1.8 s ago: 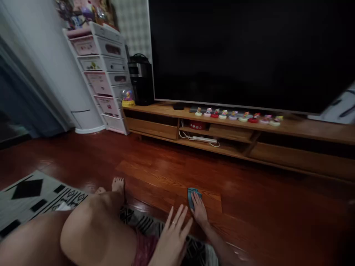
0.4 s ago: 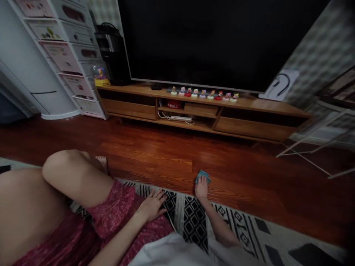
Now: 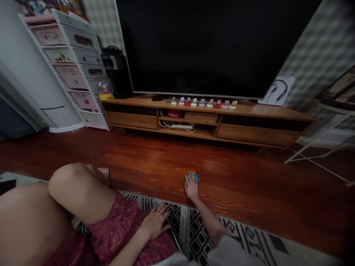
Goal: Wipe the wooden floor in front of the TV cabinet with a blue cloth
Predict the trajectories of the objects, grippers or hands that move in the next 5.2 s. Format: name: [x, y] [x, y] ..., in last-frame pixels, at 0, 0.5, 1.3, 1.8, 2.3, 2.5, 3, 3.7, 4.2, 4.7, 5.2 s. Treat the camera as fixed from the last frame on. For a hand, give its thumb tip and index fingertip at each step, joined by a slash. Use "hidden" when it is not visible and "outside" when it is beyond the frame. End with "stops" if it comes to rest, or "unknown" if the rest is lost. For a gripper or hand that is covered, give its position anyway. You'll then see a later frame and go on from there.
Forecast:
blue cloth: [192, 180] [186, 194] [185, 189] [210, 181] [177, 184] [165, 183] [209, 186] [170, 181] [157, 165] [159, 156] [193, 172]
left hand: [170, 227]/[172, 212] [170, 230]/[174, 214] [170, 230]/[173, 213] [170, 229]/[172, 212] [170, 230]/[174, 213] [171, 228]/[174, 211] [173, 227]/[175, 211] [174, 196]/[175, 183] [156, 172]/[157, 164] [162, 160]/[162, 155] [191, 178]/[195, 174]
right hand: [187, 186]/[186, 177] [179, 202]/[179, 189] [176, 197]/[178, 185] [205, 186]/[205, 177] [169, 193]/[170, 181] [164, 196]/[158, 185] [201, 186]/[207, 179] [203, 190]/[202, 181] [205, 194]/[203, 183] stops

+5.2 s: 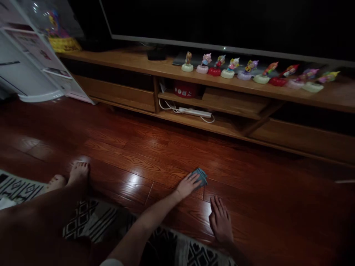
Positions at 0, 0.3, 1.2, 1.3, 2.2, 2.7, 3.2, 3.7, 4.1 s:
blue cloth: [199, 178] [137, 156] [158, 175] [135, 175] [150, 177] [202, 220] [149, 182] [154, 181] [173, 196]
left hand: [195, 187]/[201, 182] [138, 162]/[139, 155] [157, 185]/[164, 177] [137, 181]/[142, 171] [150, 187]/[156, 177] [196, 231]/[206, 230] [153, 189]/[157, 179] [157, 190]/[163, 181] [176, 209]/[181, 199]

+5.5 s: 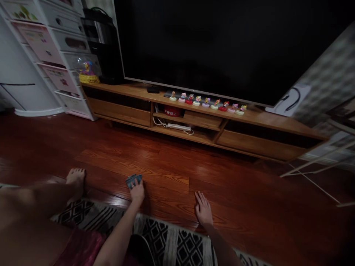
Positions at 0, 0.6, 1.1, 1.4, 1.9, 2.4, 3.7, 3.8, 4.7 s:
blue cloth: [134, 182] [162, 186] [176, 198] [164, 186] [176, 195] [181, 206] [209, 203] [214, 202] [203, 207]
left hand: [139, 187]/[142, 180] [159, 195]/[165, 191] [176, 209]/[181, 204] [162, 197]/[167, 192] [175, 209]/[180, 201] [171, 219]/[174, 200] [164, 231]/[169, 212] stops
right hand: [199, 205]/[195, 192] [199, 205]/[195, 193] [198, 206]/[195, 192] [199, 206]/[195, 192] [199, 205]/[195, 193] [197, 204]/[195, 193] [201, 205]/[203, 195] [206, 202]/[208, 194] [195, 210]/[195, 203]

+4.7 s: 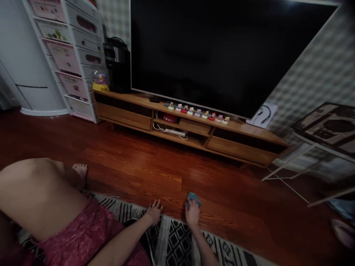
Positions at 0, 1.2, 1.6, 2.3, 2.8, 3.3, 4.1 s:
blue cloth: [193, 202] [200, 193] [182, 211] [175, 208] [181, 183] [193, 203] [178, 196]
right hand: [186, 204]/[186, 200] [198, 199]/[195, 191] [182, 219]/[177, 209] [175, 215]/[170, 205] [179, 190]/[177, 180] [191, 213]/[189, 201] [173, 203]/[174, 192]

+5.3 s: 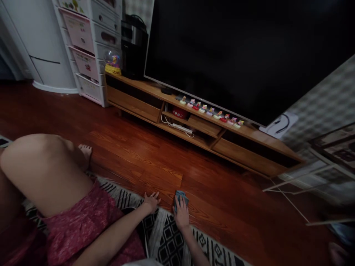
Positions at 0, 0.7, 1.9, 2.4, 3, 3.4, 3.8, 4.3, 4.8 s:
blue cloth: [181, 201] [176, 188] [190, 183] [222, 195] [161, 154] [212, 179] [202, 191] [201, 204] [182, 198]
left hand: [155, 211]/[162, 200] [153, 210]/[161, 200] [158, 214]/[163, 196] [163, 223]/[168, 192] [160, 224]/[167, 194] [161, 223]/[167, 193] [163, 220]/[167, 192] [156, 211]/[163, 194] [152, 210]/[159, 194]
right hand: [175, 206]/[176, 196] [169, 193]/[172, 184] [184, 185]/[184, 181] [214, 188]/[219, 190] [158, 158]/[157, 154] [207, 178]/[210, 176] [196, 191]/[199, 186] [197, 208]/[198, 200] [175, 200]/[178, 194]

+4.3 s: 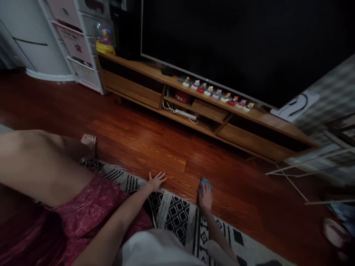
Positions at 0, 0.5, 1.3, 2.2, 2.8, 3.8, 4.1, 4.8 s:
blue cloth: [205, 187] [186, 182] [201, 192] [182, 187] [174, 186] [168, 167] [168, 181] [169, 180]
left hand: [163, 194]/[168, 179] [159, 193]/[164, 179] [155, 194]/[157, 178] [155, 196]/[157, 178] [157, 195]/[158, 178] [158, 198]/[158, 179] [159, 196]/[159, 178] [163, 190]/[160, 177]
right hand: [201, 191]/[202, 184] [180, 184]/[182, 178] [193, 193]/[198, 186] [175, 191]/[178, 182] [170, 195]/[168, 184] [164, 173]/[164, 164] [167, 194]/[163, 181] [169, 192]/[163, 179]

